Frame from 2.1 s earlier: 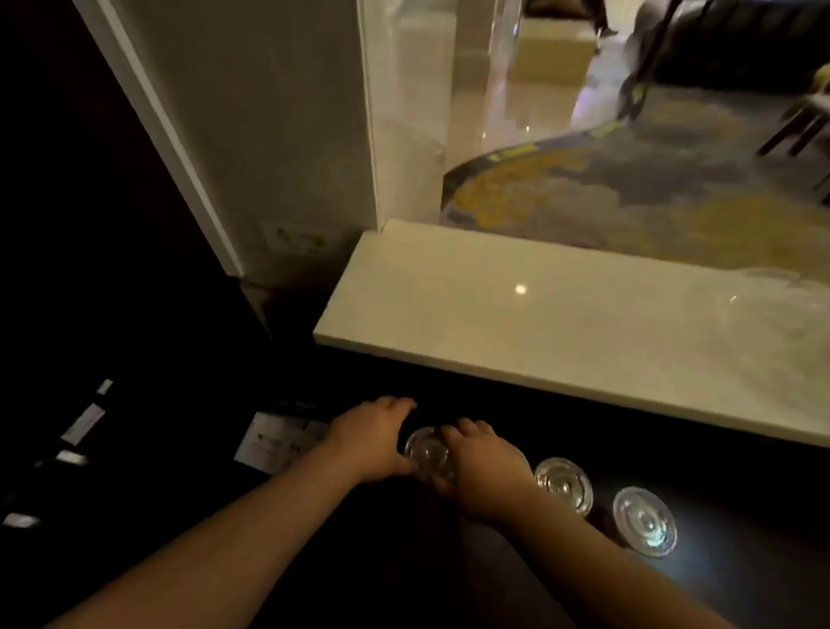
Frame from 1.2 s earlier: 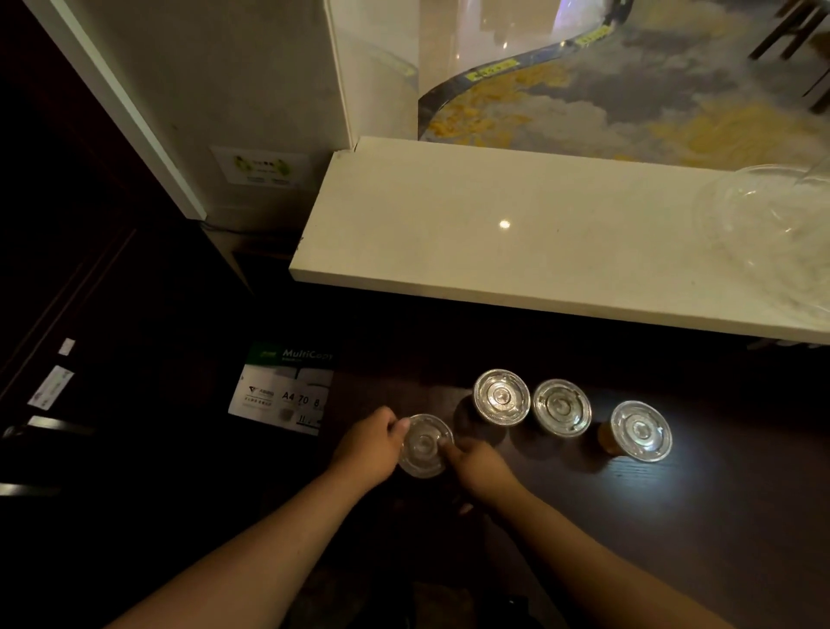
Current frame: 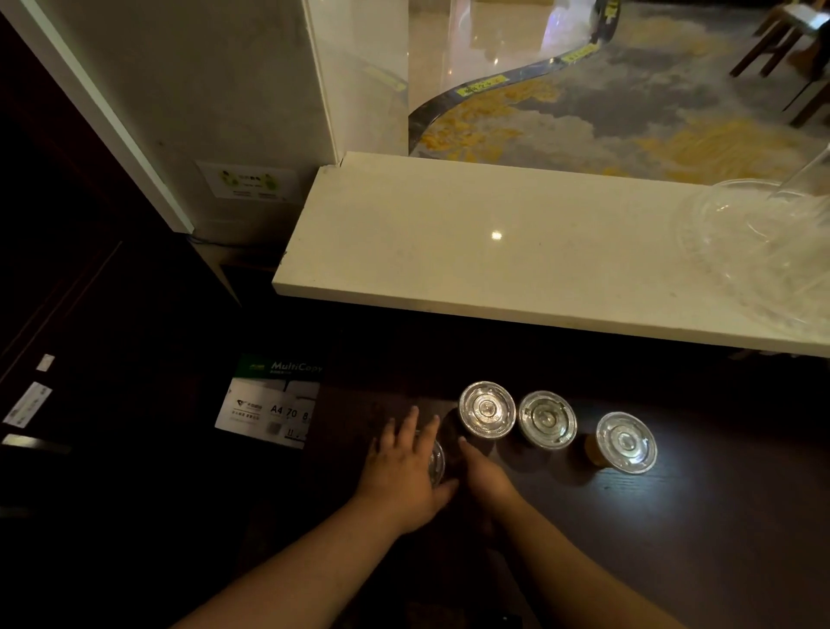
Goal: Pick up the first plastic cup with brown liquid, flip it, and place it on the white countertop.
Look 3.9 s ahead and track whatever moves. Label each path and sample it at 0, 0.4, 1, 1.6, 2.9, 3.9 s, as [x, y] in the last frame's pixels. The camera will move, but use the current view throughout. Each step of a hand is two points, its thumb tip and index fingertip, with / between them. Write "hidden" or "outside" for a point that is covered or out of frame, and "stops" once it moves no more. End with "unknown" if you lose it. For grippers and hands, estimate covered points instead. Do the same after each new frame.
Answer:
lidded plastic cup of brown drink: [434, 463] [429, 414] [479, 270] [483, 234] [552, 43] [448, 172]
left hand: [455, 475]/[432, 410] [449, 438]/[438, 387] [459, 238]/[449, 228] [447, 211]/[461, 209] [455, 121]/[592, 176] [465, 199]/[452, 141]
right hand: [457, 442]/[434, 456] [446, 416]/[418, 439] [511, 268]/[497, 243] [520, 221]/[511, 201] outside [448, 232]/[430, 210]

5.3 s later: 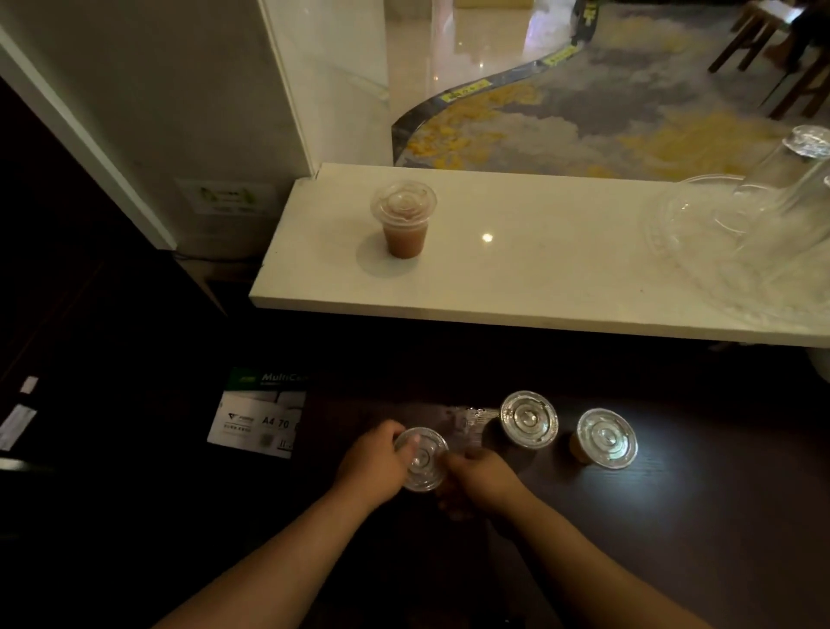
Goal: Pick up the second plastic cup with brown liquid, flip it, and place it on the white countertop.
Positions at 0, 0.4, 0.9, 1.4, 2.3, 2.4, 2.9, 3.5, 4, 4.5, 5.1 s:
lidded plastic cup of brown drink: [421, 459] [415, 461] [421, 461] [439, 458] [500, 104] outside outside outside outside [526, 31] [511, 169]
left hand: [419, 438]/[406, 431] [400, 443]/[384, 453] [405, 435]/[392, 456] [464, 477]/[439, 409] [472, 96]/[464, 25] outside unknown
right hand: [439, 456]/[443, 474] [430, 446]/[445, 460] [434, 467]/[440, 478] [462, 450]/[429, 466] [565, 75]/[528, 78] outside unknown

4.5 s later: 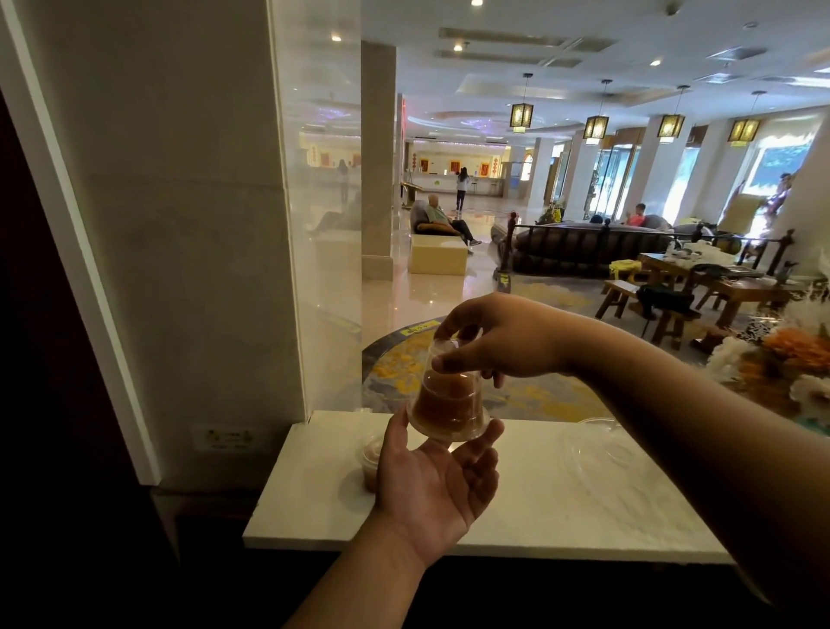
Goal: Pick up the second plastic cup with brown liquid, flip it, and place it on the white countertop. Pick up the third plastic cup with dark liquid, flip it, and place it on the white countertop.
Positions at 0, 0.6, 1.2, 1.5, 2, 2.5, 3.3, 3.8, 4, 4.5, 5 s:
lidded plastic cup of brown drink: [449, 393] [453, 432] [442, 447] [432, 457] stops
lidded plastic cup of dark drink: outside outside outside outside outside outside outside outside outside [450, 584] [470, 432]
left hand: [413, 398]/[484, 415] [478, 436]/[450, 395] [459, 466]/[444, 419] [521, 601]/[513, 573] outside outside outside outside outside [469, 581]/[453, 539] [473, 413]/[458, 390]
right hand: [438, 357]/[436, 334] [471, 474]/[455, 456] [449, 492]/[444, 480] [543, 605]/[525, 588] outside outside outside outside outside [466, 572]/[443, 592] [496, 428]/[486, 410]

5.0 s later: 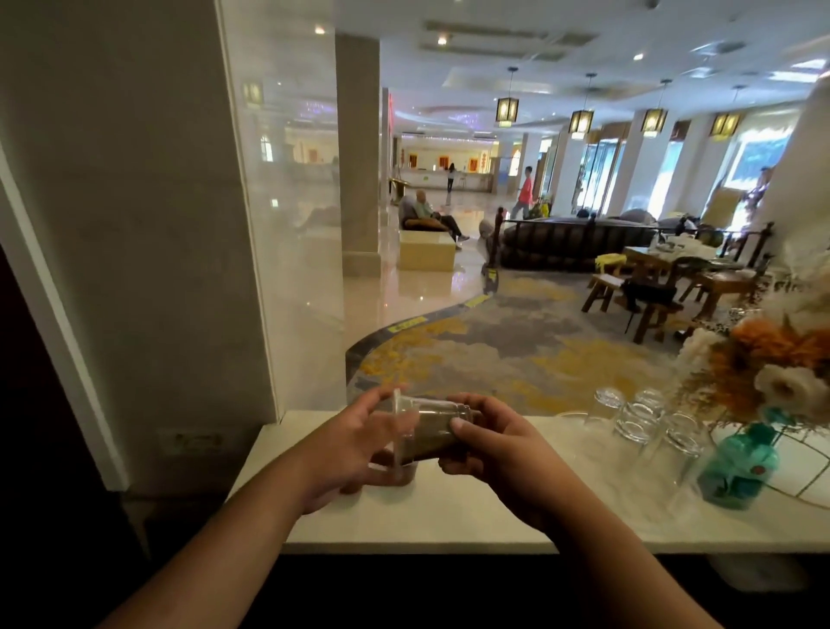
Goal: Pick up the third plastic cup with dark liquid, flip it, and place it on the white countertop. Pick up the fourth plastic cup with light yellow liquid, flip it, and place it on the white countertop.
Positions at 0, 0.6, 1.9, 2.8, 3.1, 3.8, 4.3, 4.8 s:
lidded plastic cup of dark drink: [431, 429] [431, 428] [449, 374] [479, 447] [466, 454] [456, 461] stops
left hand: [425, 411]/[415, 387] [421, 425]/[414, 376] [408, 383]/[477, 405] [506, 457]/[489, 403] [485, 468]/[475, 423] outside outside outside
right hand: [451, 425]/[443, 406] [454, 429]/[442, 414] [431, 321]/[428, 305] [493, 482]/[486, 465] [478, 487]/[465, 467] outside outside outside

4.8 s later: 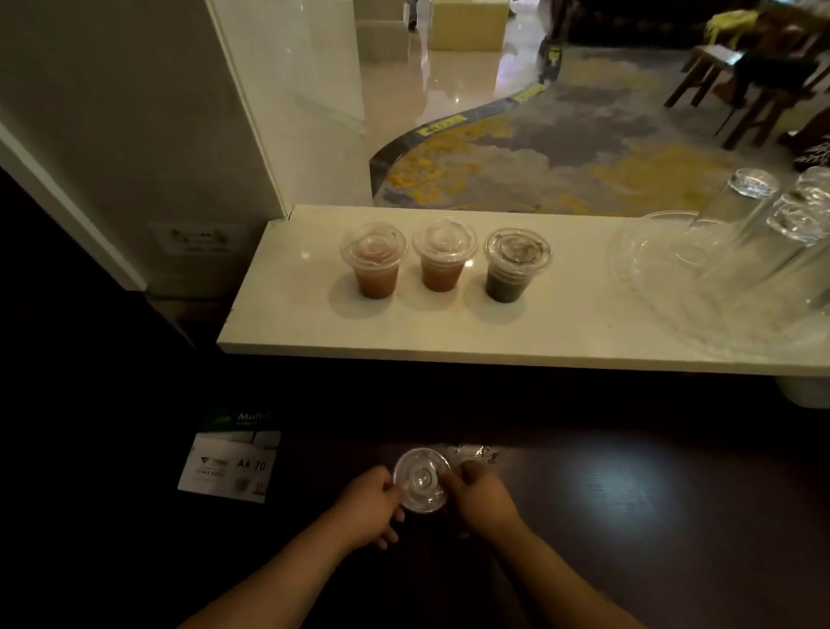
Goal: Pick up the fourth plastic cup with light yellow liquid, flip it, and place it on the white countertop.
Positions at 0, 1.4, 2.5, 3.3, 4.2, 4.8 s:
lidded plastic cup of light yellow drink: [423, 480] [442, 478] hidden hidden hidden hidden
left hand: [404, 484]/[399, 493] [460, 500]/[445, 440] unknown
right hand: [439, 470]/[446, 486] [466, 470]/[432, 481] outside outside unknown

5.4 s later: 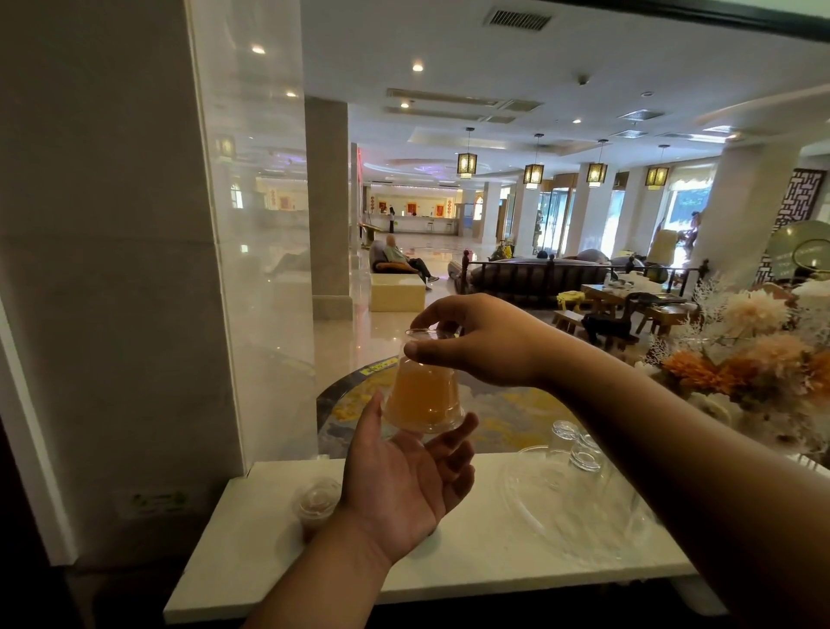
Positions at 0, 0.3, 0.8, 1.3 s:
lidded plastic cup of light yellow drink: [425, 386] [428, 387] [436, 385] [495, 460]
left hand: [385, 390]/[453, 408] [389, 390]/[456, 409] [395, 376]/[452, 397] [523, 466]/[500, 416]
right hand: [406, 339]/[411, 321] [407, 342]/[413, 325] [436, 344]/[437, 328] [505, 494]/[492, 475]

